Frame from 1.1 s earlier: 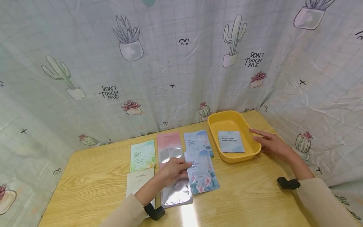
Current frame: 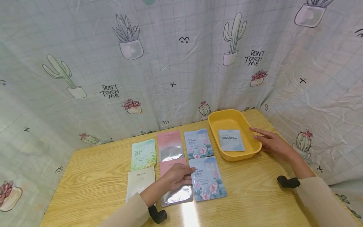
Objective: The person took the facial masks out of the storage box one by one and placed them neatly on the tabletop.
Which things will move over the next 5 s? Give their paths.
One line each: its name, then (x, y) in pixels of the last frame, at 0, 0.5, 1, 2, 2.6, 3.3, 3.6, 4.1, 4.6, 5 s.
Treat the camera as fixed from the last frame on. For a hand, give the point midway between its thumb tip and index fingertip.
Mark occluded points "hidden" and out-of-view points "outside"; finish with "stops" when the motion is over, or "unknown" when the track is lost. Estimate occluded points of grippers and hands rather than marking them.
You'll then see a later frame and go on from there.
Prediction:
small light blue square packet: (231, 141) (231, 141) (231, 141) (231, 141) (231, 141) (238, 145) (238, 143) (238, 134) (220, 129) (211, 135)
left hand: (196, 170) (193, 171) (191, 169) (186, 158) (228, 136) (234, 136) (236, 137) (233, 126) (217, 119) (208, 124)

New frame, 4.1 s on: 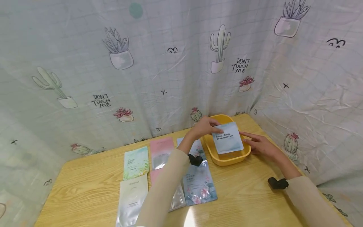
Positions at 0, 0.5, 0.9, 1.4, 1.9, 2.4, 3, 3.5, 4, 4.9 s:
small light blue square packet: (227, 138) (211, 133) (202, 140) (195, 136) (196, 139) (193, 138) (171, 144) (151, 152) (131, 170) (120, 198)
left hand: (223, 130) (207, 124) (198, 129) (186, 126) (186, 126) (186, 135) (163, 144) (141, 151) (120, 170) (108, 196)

